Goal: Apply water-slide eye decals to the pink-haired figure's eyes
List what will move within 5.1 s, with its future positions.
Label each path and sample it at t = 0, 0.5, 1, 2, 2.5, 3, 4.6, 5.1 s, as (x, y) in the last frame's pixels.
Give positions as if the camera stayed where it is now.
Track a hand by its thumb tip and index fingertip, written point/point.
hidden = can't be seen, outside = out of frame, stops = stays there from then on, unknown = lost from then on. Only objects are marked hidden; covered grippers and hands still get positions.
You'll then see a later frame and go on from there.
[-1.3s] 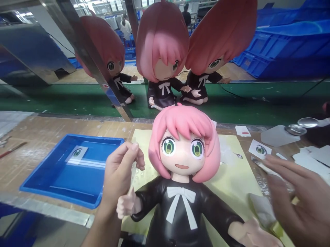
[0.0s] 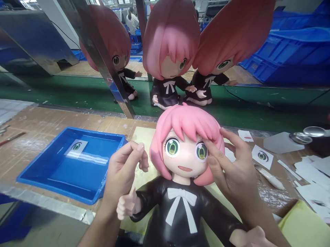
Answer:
right hand: (211, 157)/(205, 140) (218, 168)/(210, 154) (215, 175)/(206, 164) (213, 175)/(205, 164) (215, 174)/(208, 162) (210, 166)/(207, 144) unknown

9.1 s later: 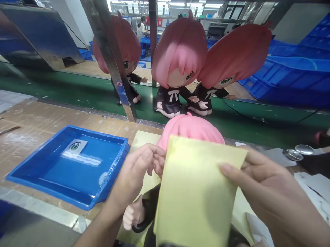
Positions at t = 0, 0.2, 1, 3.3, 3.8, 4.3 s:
yellow paper sheet: hidden (195, 202) (190, 196) hidden (230, 205) (230, 205)
small whitish wiping cloth: (259, 230) (259, 230) (259, 230) (259, 230) (259, 230) (292, 234)
left hand: (157, 146)/(164, 160) (178, 157)/(169, 166) (178, 154)/(172, 164) unknown

